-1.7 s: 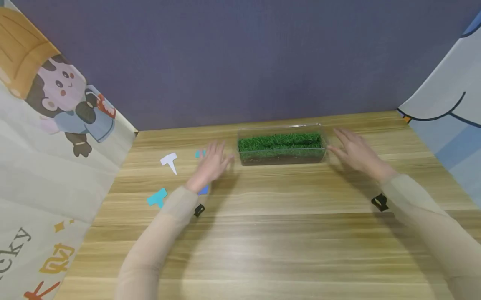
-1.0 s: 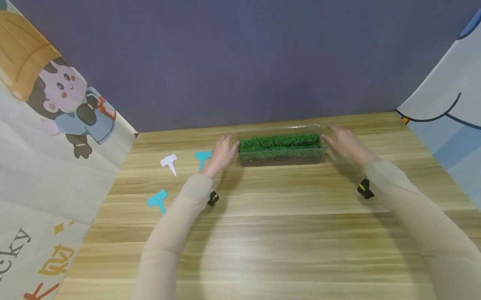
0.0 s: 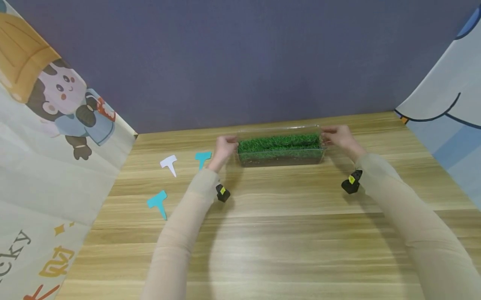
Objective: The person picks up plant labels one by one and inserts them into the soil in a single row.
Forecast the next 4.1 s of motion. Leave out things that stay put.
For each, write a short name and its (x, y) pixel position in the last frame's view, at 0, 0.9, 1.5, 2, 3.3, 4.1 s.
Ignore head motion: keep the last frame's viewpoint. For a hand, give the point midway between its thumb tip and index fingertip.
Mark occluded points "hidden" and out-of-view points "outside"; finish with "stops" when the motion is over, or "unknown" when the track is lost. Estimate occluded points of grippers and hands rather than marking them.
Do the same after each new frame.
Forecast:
clear planter box with artificial grass: (280, 148) (278, 155) (276, 160) (274, 165) (273, 173) (273, 177)
left hand: (239, 140) (234, 148) (231, 155) (229, 159) (226, 167) (225, 172)
right hand: (326, 131) (324, 138) (324, 144) (324, 149) (324, 158) (325, 161)

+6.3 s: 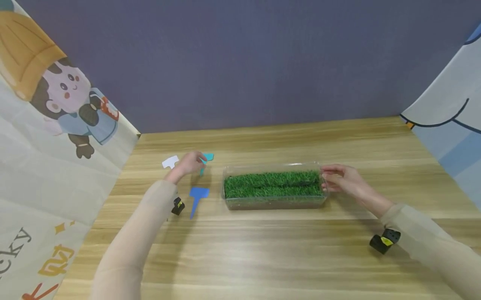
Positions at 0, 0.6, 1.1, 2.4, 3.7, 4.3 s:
left hand: (206, 163) (204, 159) (205, 158) (205, 160) (205, 152) (207, 147)

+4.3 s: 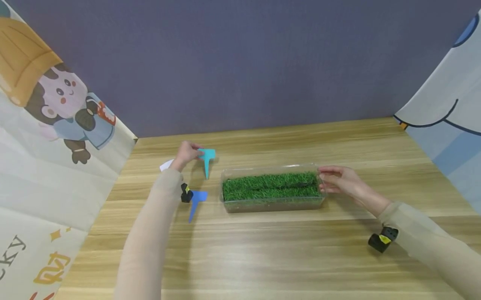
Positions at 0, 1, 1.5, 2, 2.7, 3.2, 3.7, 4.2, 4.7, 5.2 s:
teal T-shaped plant label: (207, 157) (210, 147) (217, 144) (226, 141) (249, 141) (269, 144) (280, 151) (290, 154) (298, 159) (304, 162)
left hand: (204, 151) (207, 142) (213, 139) (221, 137) (246, 137) (266, 141) (278, 147) (288, 151) (295, 156) (300, 159)

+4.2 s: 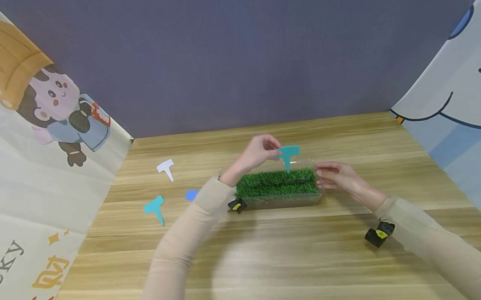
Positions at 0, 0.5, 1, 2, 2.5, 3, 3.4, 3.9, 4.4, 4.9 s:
teal T-shaped plant label: (287, 154) (295, 159) (301, 162) (304, 169) (304, 170) stops
left hand: (285, 151) (292, 156) (297, 159) (302, 167) (301, 169) (301, 171) (302, 172) stops

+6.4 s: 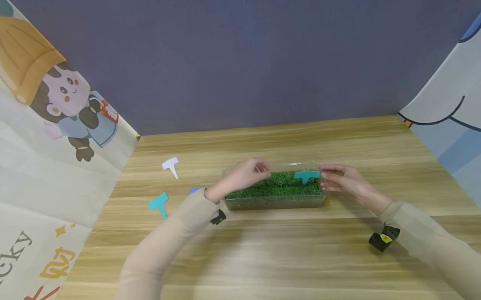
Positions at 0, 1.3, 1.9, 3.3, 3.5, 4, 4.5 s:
left hand: (272, 174) (221, 177) (209, 184) (200, 196) stops

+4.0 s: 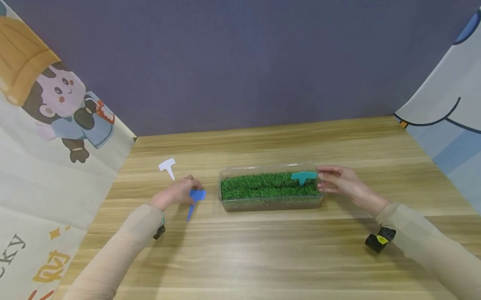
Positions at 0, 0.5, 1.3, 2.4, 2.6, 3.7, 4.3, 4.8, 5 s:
blue T-shaped plant label: (196, 197) (196, 197) (194, 196) (193, 194) (195, 192) (201, 177) (208, 168) (218, 161) (225, 160)
left hand: (199, 198) (199, 198) (194, 197) (195, 189) (197, 187) (202, 174) (208, 166) (217, 160) (223, 158)

